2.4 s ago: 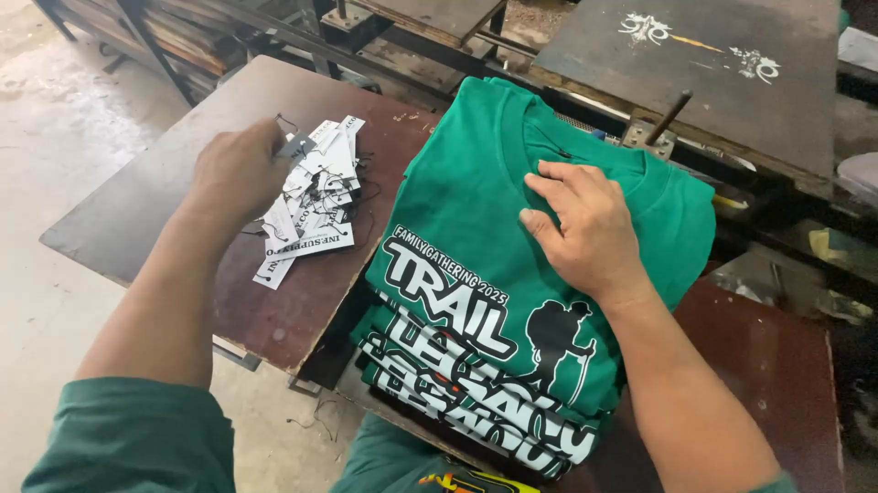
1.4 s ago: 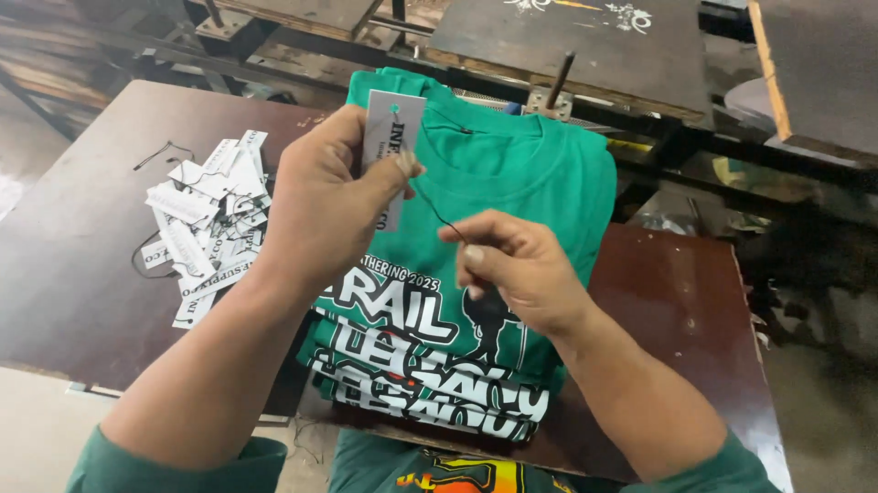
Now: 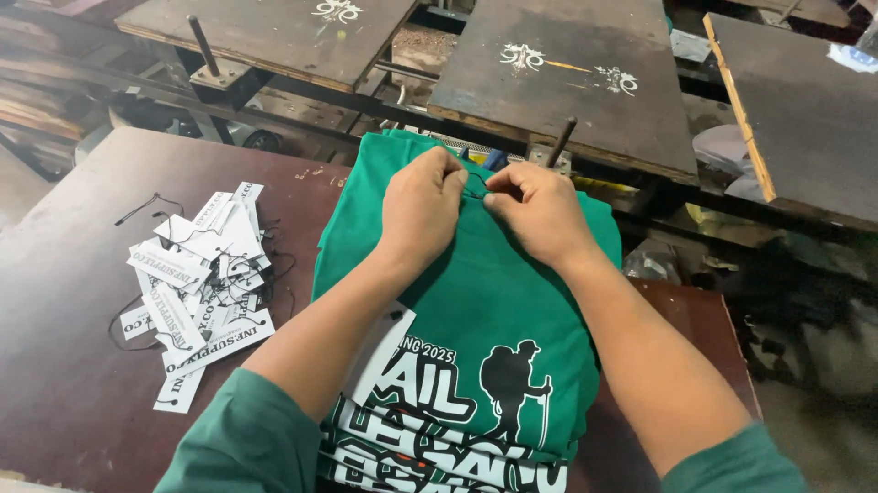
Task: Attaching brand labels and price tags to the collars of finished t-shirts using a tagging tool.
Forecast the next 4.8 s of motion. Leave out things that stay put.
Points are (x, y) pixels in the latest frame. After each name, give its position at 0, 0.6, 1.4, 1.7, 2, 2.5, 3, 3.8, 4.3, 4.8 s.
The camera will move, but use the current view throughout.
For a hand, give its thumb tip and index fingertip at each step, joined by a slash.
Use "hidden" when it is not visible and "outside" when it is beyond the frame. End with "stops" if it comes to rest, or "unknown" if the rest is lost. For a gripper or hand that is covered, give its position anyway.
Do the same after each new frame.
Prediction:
white hang tag with black string: (380, 348) (377, 352) (368, 368) stops
left hand: (460, 174)/(460, 176) (476, 171)/(474, 161) (462, 178)/(462, 181) (461, 177)/(460, 180) (466, 184)/(465, 187) stops
right hand: (490, 198)/(488, 185) (475, 191)/(487, 195) (479, 199)/(481, 196) (479, 189)/(488, 189) (489, 178)/(493, 186) (487, 178)/(492, 187) (503, 205)/(498, 190) (489, 193)/(491, 193) stops

